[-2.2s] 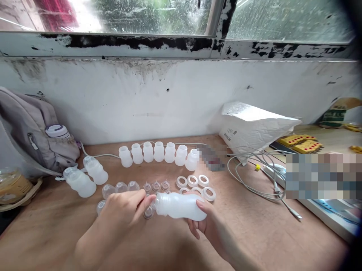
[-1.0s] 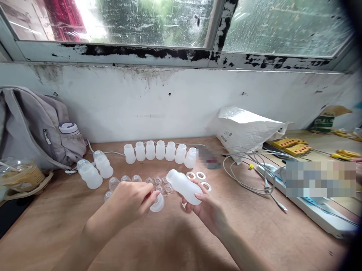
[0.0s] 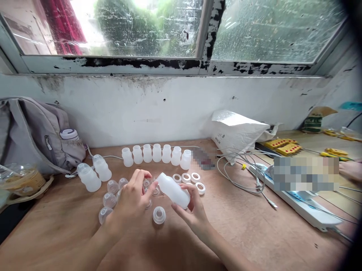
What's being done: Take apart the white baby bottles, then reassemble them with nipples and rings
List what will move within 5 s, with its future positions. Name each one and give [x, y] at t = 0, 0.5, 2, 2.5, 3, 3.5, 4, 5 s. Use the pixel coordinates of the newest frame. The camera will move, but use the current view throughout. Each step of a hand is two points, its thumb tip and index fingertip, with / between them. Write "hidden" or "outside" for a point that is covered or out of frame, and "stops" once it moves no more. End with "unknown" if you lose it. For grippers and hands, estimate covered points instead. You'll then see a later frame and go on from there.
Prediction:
white baby bottle: [174, 191] [166, 195] [119, 164] [116, 162] stops
white screw ring: [159, 216] [159, 216] [160, 218] [161, 215] [161, 211] [165, 200] [169, 201] [172, 209]
clear bottle nipple: [159, 213] [159, 213] [161, 215] [163, 214] [163, 207] [164, 199] [166, 201] [167, 208]
left hand: [157, 182]/[154, 183] [155, 180]/[151, 183] [119, 157]/[115, 157] [148, 193]/[152, 190] [165, 221]/[170, 208] [165, 207]/[171, 193] [163, 205]/[169, 199] [160, 206]/[169, 207]
right hand: [175, 204]/[181, 190] [169, 215]/[176, 193] [164, 221]/[158, 214] [165, 215]/[164, 216] [166, 213]/[166, 216] [168, 206]/[165, 195] [168, 205]/[165, 193] [169, 211]/[165, 206]

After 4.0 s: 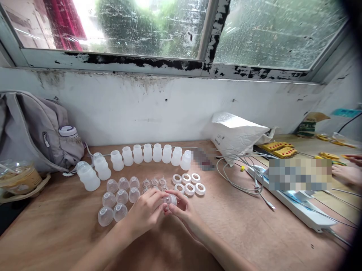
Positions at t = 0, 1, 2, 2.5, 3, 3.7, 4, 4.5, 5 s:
white screw ring: [171, 201] [173, 208] [180, 196] [185, 192] [199, 189] [195, 202] stops
clear bottle nipple: [167, 201] [168, 208] [156, 200] stops
white baby bottle: [103, 169] [103, 169] [103, 169] [103, 169] [103, 169] [103, 169] [103, 169] [103, 171] [168, 199]
clear dome cap: [98, 158] [98, 158] [98, 158] [98, 158] [98, 158] [98, 158] [98, 158] [98, 157] [133, 200]
white screw ring: [100, 162] [100, 162] [100, 162] [100, 162] [100, 162] [100, 162] [100, 162] [118, 177] [144, 198]
left hand: [164, 204]/[170, 199] [161, 206]/[170, 207] [159, 202]/[159, 198] [159, 202]/[159, 196] [158, 203]/[157, 198] [160, 204]/[158, 197] [134, 168]/[132, 163] [106, 156]/[101, 156] [135, 203]/[133, 189]
right hand: [170, 205]/[166, 192] [171, 211]/[166, 206] [179, 194]/[176, 187] [182, 192]/[188, 190] [197, 191]/[199, 195] [196, 207]/[194, 204] [196, 205]/[194, 203] [201, 204]/[198, 201] [192, 204]/[187, 188]

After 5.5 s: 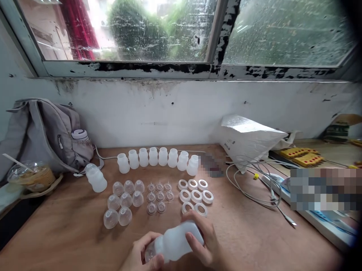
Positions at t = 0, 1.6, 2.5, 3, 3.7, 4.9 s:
white baby bottle: [181, 240] outside [192, 208] [188, 220] [181, 226] [183, 196]
clear dome cap: [153, 252] outside [140, 221] [140, 215] stops
white screw ring: [161, 248] outside [185, 199] [179, 212] [175, 199] [169, 183]
clear bottle nipple: hidden hidden [183, 196] [174, 208] [172, 186] [162, 178]
left hand: [163, 255]/[167, 242] outside [139, 227]/[142, 212] [136, 217]/[144, 203] [183, 195]/[187, 202] [175, 196]/[169, 180]
right hand: [186, 233]/[182, 226] outside [185, 219]/[184, 205] [183, 231]/[180, 212] [182, 234]/[169, 227] [190, 194]/[181, 194]

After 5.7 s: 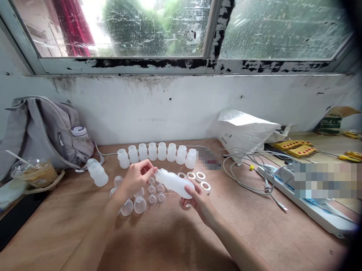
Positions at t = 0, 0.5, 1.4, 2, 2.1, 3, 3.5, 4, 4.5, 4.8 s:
white baby bottle: [178, 185] [189, 174] [180, 189] [114, 164] stops
white screw ring: [162, 176] [170, 208] [172, 221] [172, 221] [172, 221] [172, 221] [168, 213] [160, 226] [153, 219] [156, 226]
clear bottle nipple: [155, 173] [169, 202] [173, 218] [173, 218] [173, 218] [173, 218] [170, 210] [165, 223] [174, 197] [170, 198]
left hand: [157, 168]/[152, 175] [173, 196]/[163, 205] [168, 177]/[165, 182] [115, 156]/[112, 158] [114, 156]/[112, 159] [114, 158]/[111, 160] [152, 206]/[156, 198] [161, 236]/[161, 213] [154, 226]/[154, 211] [157, 232]/[159, 215]
right hand: [184, 186]/[179, 183] [197, 174]/[184, 181] [187, 181]/[174, 195] [185, 183]/[177, 191] [184, 185]/[177, 194] [172, 204]/[172, 208] [171, 214]/[169, 210] [170, 230]/[166, 224] [174, 200]/[172, 196] [172, 199]/[169, 196]

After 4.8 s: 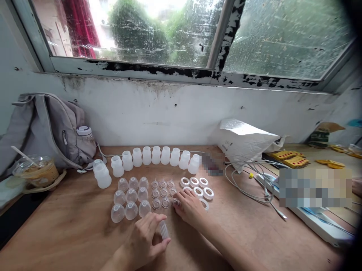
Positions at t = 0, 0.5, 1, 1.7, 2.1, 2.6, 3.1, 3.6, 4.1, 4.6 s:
white screw ring: [164, 230] [162, 222] [170, 223] [213, 205] stops
clear bottle nipple: [175, 202] [174, 211] [179, 212] [179, 212] [176, 214] [176, 201] stops
left hand: [164, 237]/[167, 220] [162, 230]/[163, 213] [167, 236]/[168, 215] [162, 231]/[170, 220] [161, 231]/[170, 223] [161, 230]/[168, 225] [161, 229]/[167, 228] [161, 229]/[167, 229] [160, 229]/[168, 230] [123, 185]/[128, 181]
right hand: [176, 203]/[174, 200] [174, 210]/[171, 211] [178, 229]/[176, 228] [215, 208]/[213, 208] [184, 212]/[181, 214] [182, 199]/[177, 199] [178, 200]/[176, 200] [178, 200]/[177, 201] [177, 201]/[177, 201] [184, 194]/[181, 192]

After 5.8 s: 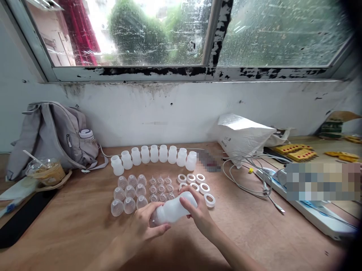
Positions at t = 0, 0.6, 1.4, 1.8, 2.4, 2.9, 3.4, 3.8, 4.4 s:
white baby bottle: [180, 206] [199, 187] [188, 192] [184, 195] [182, 200] [182, 196] [182, 191] [181, 191] [184, 191]
clear dome cap: [157, 217] [129, 197] [107, 196] stops
white ring with clear nipple: [162, 215] [179, 185] [169, 194] [165, 196] [166, 201] [163, 196] [166, 189] stops
left hand: [167, 225]/[166, 207] [131, 191]/[130, 188] [109, 196]/[110, 190] [153, 203]/[157, 184] [165, 208]/[166, 204] [165, 209]/[164, 195] [166, 189]/[165, 187] [162, 184]/[158, 199] [162, 190]/[159, 192]
right hand: [180, 196]/[181, 197] [201, 181]/[198, 181] [189, 186]/[189, 185] [186, 188]/[185, 187] [183, 196]/[183, 194] [186, 192]/[185, 189] [189, 184]/[187, 186] stops

